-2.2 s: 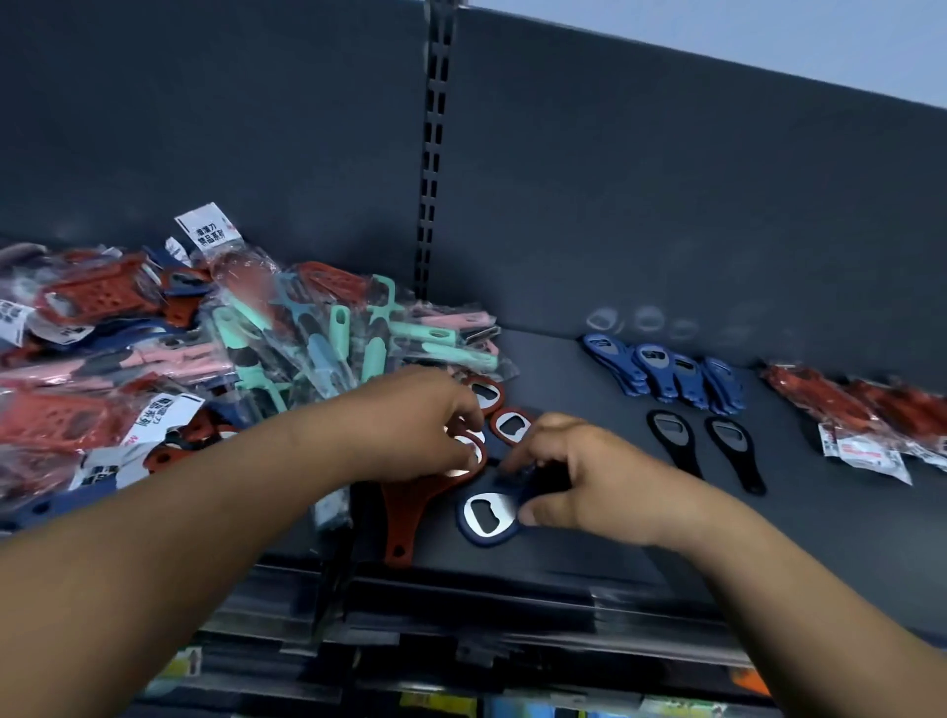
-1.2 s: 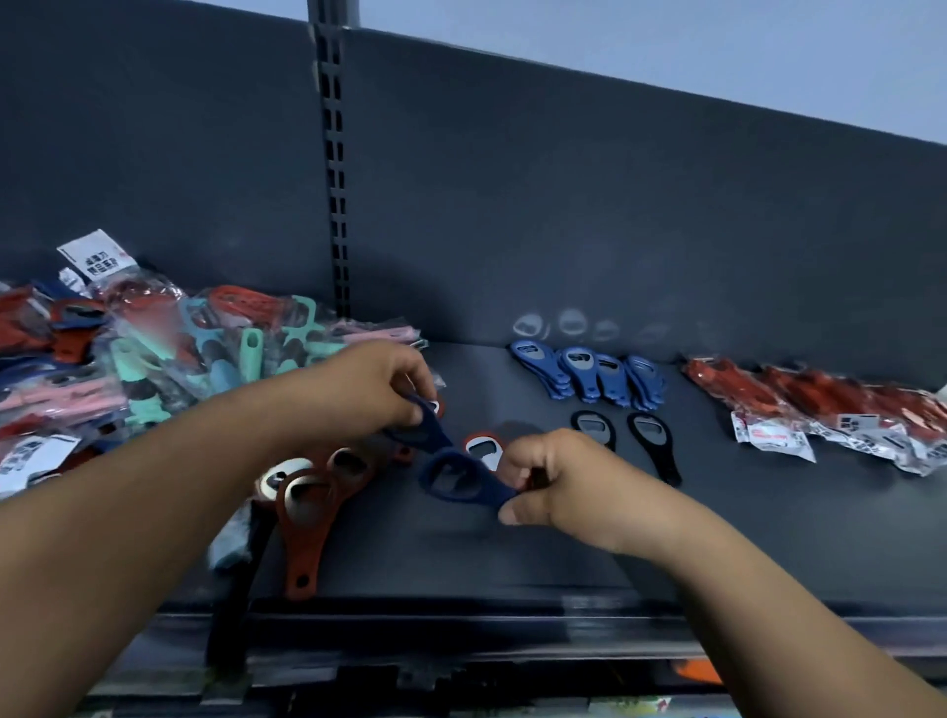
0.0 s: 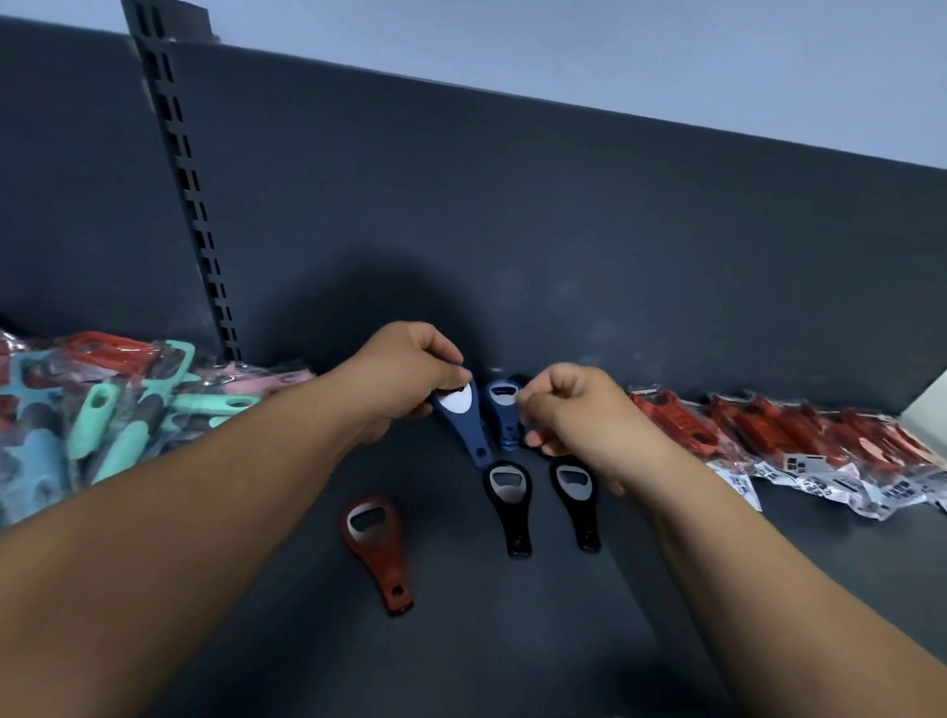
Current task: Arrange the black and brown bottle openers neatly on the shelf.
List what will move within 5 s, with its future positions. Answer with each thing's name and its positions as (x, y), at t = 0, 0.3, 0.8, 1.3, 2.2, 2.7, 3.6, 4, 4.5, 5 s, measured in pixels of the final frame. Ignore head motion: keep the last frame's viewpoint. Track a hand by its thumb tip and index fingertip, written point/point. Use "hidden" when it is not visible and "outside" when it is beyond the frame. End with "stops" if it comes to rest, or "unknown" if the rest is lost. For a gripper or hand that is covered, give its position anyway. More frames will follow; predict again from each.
blue bottle opener: (505, 409) (526, 410) (540, 400) (534, 410) hidden hidden hidden hidden hidden hidden
blue bottle opener: (465, 417) (508, 408) (533, 414) stops
red-brown bottle opener: (379, 548) (379, 548) (379, 548) (379, 548) (289, 490) (338, 515) (496, 595) (573, 601) (606, 602) (608, 603)
red-brown bottle opener: hidden hidden hidden hidden hidden (271, 563) (419, 540) (495, 592) (554, 603) (543, 599)
red-brown bottle opener: (68, 669) (68, 669) (68, 669) (68, 669) (68, 669) (164, 663) (266, 562) (290, 588) stops
black bottle opener: (511, 502) (511, 502) (511, 502) (511, 502) (511, 502) (511, 502) (511, 502) (511, 502) (511, 502) (530, 504)
left hand: (469, 375)/(460, 363) (513, 365)/(499, 362) (484, 423)/(466, 386) (440, 413)/(435, 366) (166, 507)/(192, 439) (259, 562)/(273, 538) (429, 587)/(445, 531) (517, 615)/(526, 548) (573, 639)/(584, 564) (542, 515)/(549, 484)
right hand: (521, 396)/(524, 405) (510, 434)/(539, 429) (547, 406)/(558, 406) (524, 390)/(536, 393) (231, 504)/(252, 476) (336, 564)/(306, 507) (504, 647)/(489, 617) (606, 644)/(590, 635) (624, 652)/(664, 660) (594, 518)/(573, 477)

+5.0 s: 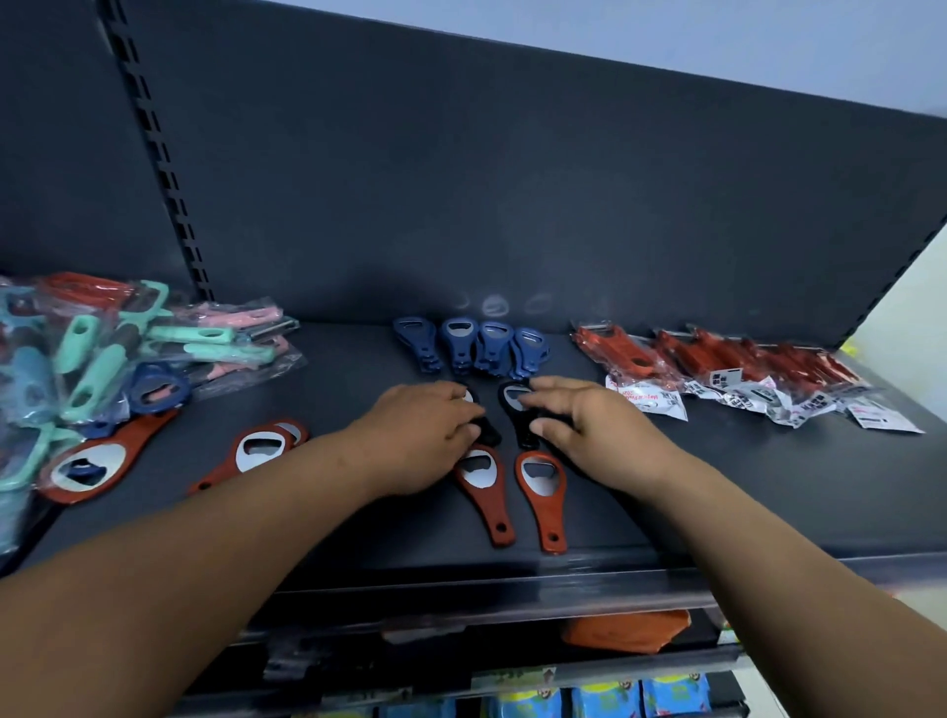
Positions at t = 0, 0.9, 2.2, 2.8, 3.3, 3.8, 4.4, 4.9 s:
red-brown bottle opener: (257, 453) (257, 453) (256, 474) (368, 490) (395, 500) hidden hidden (399, 500)
red-brown bottle opener: (237, 465) (237, 465) hidden (312, 469) (312, 499) (298, 516) stops
black bottle opener: (476, 415) (459, 405) stops
red-brown bottle opener: (101, 460) (101, 460) (101, 460) (101, 460) (101, 460) (101, 460) (90, 463) (78, 459)
left hand: (482, 418)/(493, 397) (497, 469)/(471, 449) (247, 483)/(257, 454) (299, 491)/(328, 430) (309, 540)/(337, 466) (70, 417)/(74, 367) outside outside
right hand: (531, 423)/(516, 392) (538, 484)/(518, 439) (253, 511)/(256, 471) (368, 523)/(357, 456) (380, 536)/(399, 494) (177, 462)/(157, 426) (118, 458)/(65, 418) (81, 478)/(62, 427)

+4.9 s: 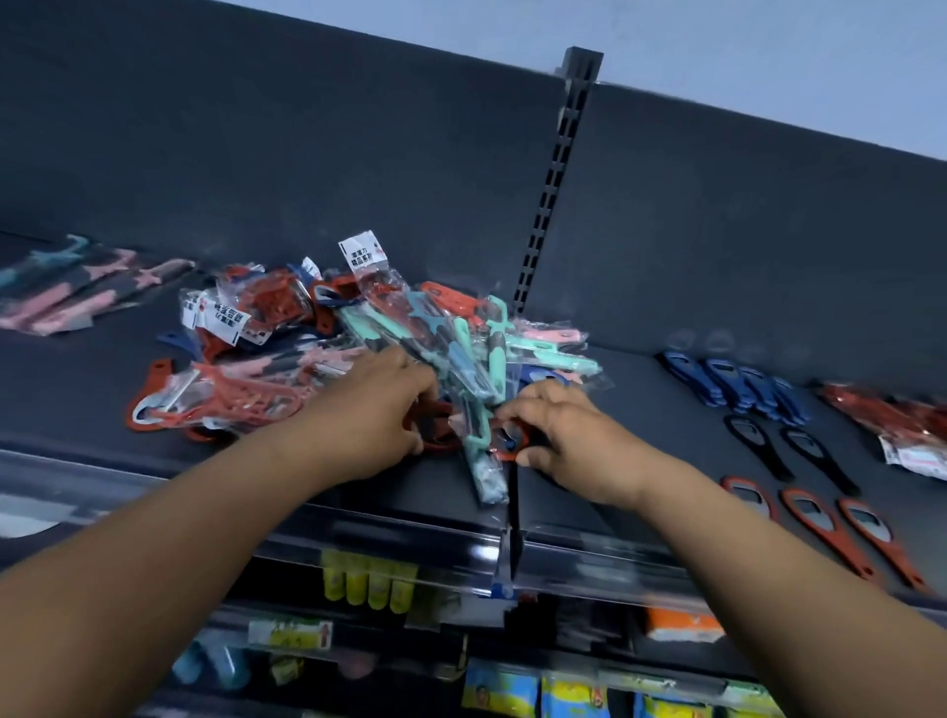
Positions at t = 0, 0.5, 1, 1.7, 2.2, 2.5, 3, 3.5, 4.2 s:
red-brown bottle opener: (432, 428) (475, 369) (706, 413) (840, 518) (827, 527) (816, 514) stops
red-brown bottle opener: (511, 438) (647, 441) (808, 444) (878, 528) (876, 533) stops
blue bottle opener: (536, 376) (536, 376) (536, 376) (536, 376) (536, 376) (536, 376) (547, 383) (541, 380) (651, 390)
left hand: (430, 440)/(432, 400) (471, 368)/(463, 368) (696, 396)/(714, 371) (820, 477)/(830, 468) (815, 489)/(786, 460) (754, 447)/(727, 400) (497, 399)/(466, 344) (523, 409)/(538, 388) (533, 406)/(540, 393)
right hand: (514, 453)/(491, 410) (530, 434)/(514, 429) (802, 421)/(804, 417) (891, 510)/(890, 501) (892, 510)/(896, 503) (801, 460)/(774, 421) (561, 403)/(550, 368) (575, 378)/(562, 376) (688, 380)/(686, 386)

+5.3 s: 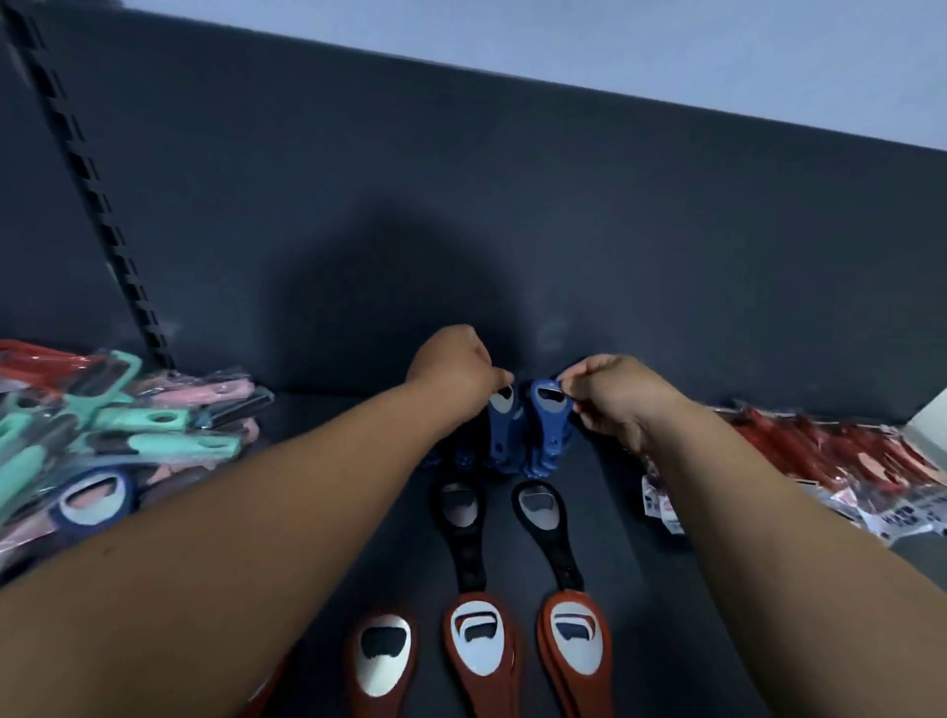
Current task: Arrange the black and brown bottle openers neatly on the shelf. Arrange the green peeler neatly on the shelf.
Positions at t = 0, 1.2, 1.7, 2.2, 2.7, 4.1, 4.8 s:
blue bottle opener: (92, 502) (92, 531) (71, 523) (411, 402) (426, 414) hidden hidden
left hand: (511, 373)/(489, 372) (75, 492)/(128, 444) (9, 493)/(50, 453) (171, 451)/(194, 402) (114, 450)/(128, 404) outside outside
right hand: (570, 388)/(562, 386) (168, 514)/(193, 493) (102, 557)/(125, 552) (430, 427)/(446, 452) (422, 410)/(461, 419) outside outside

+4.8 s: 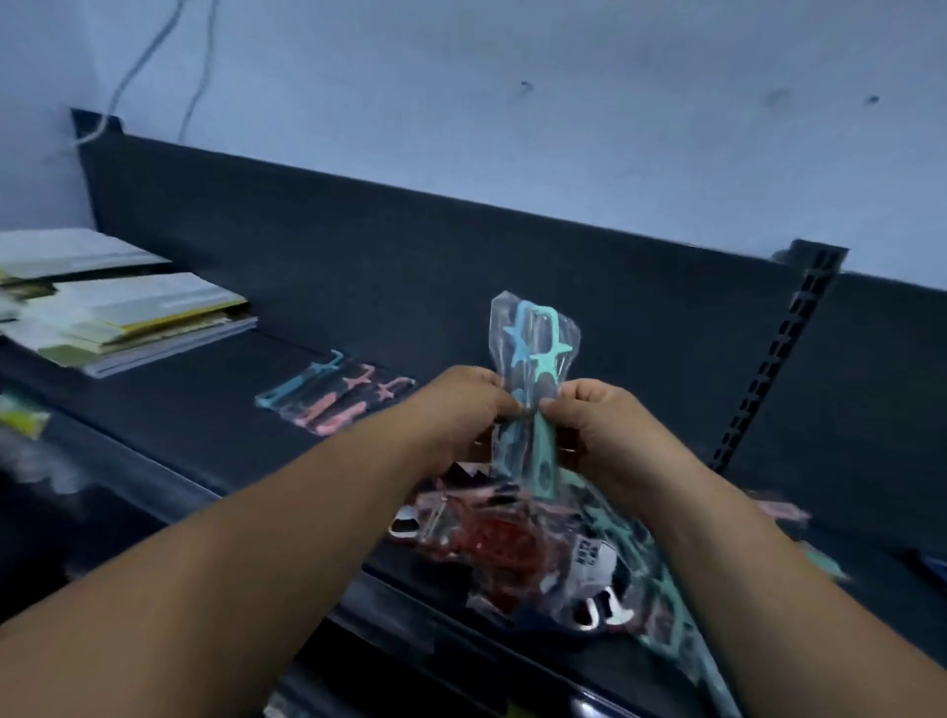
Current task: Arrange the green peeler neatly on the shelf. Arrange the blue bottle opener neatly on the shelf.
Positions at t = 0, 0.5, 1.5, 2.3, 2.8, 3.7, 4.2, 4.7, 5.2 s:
green peeler in plastic wrap: (545, 400) (368, 393) (358, 384) (320, 391) (285, 386) (239, 360) (388, 407) (387, 424) (387, 424)
blue peeler in plastic wrap: (516, 388) (283, 360) (292, 376) (261, 359) (248, 358) stops
blue peeler in plastic wrap: (299, 380) (299, 380) (299, 380) (282, 359) (264, 366) stops
pair of pink peelers in plastic wrap: (352, 401) (352, 401) (352, 401) (352, 401) (352, 401) (334, 381) (320, 396) stops
left hand: (524, 413)/(530, 410) (272, 365)/(274, 367) (285, 369)/(277, 362) (263, 387)/(282, 372) (274, 367)/(276, 371) (226, 351)/(239, 332) (374, 394)/(392, 379) (447, 419)/(426, 429) (468, 439)/(474, 425)
right hand: (536, 408)/(534, 411) (359, 386)/(360, 384) (349, 380)/(353, 374) (315, 388)/(319, 379) (280, 381)/(289, 376) (262, 397)/(292, 377) (412, 450)/(441, 399) (466, 431)/(485, 426) (493, 435)/(521, 433)

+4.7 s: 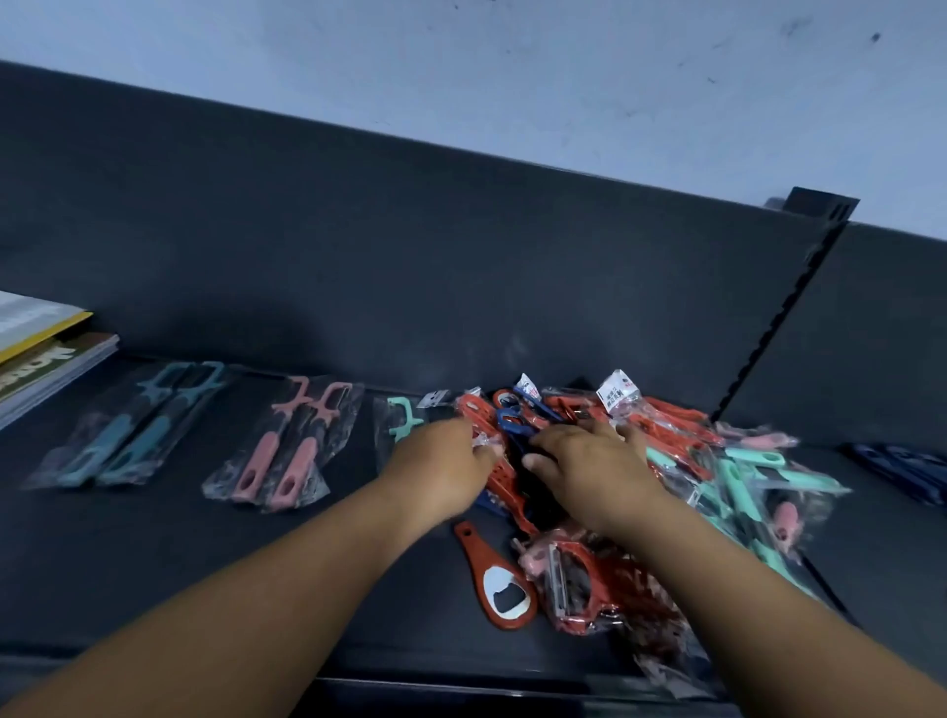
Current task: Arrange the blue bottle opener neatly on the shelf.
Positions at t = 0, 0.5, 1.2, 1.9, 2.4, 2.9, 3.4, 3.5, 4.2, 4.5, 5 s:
blue bottle opener: hidden hidden (647, 419) (667, 422) (669, 424) (677, 421) (712, 405) (730, 404) (780, 420) (763, 427) (827, 435)
blue bottle opener: hidden hidden hidden hidden hidden hidden (615, 399) (627, 390) (747, 434) (754, 440) (789, 404)
black bottle opener: hidden hidden hidden hidden hidden hidden (619, 436) (630, 433) (749, 465) (754, 468) (812, 489)
left hand: (495, 443)/(465, 458) (516, 456)/(514, 436) (544, 443)/(543, 398) (624, 460)/(582, 466) (602, 485)/(573, 450) (582, 456)/(597, 452) (595, 442)/(609, 414) (605, 438)/(616, 405) (752, 454)/(742, 450) (759, 457)/(748, 455) (786, 429)/(796, 427)
right hand: (523, 452)/(527, 435) (542, 444)/(561, 431) (648, 394)/(668, 404) (679, 428)/(690, 416) (682, 431)/(694, 416) (689, 428)/(699, 416) (722, 424)/(743, 406) (736, 425)/(758, 406) (768, 441)/(764, 430) (759, 460)/(763, 438) (823, 467)/(820, 446)

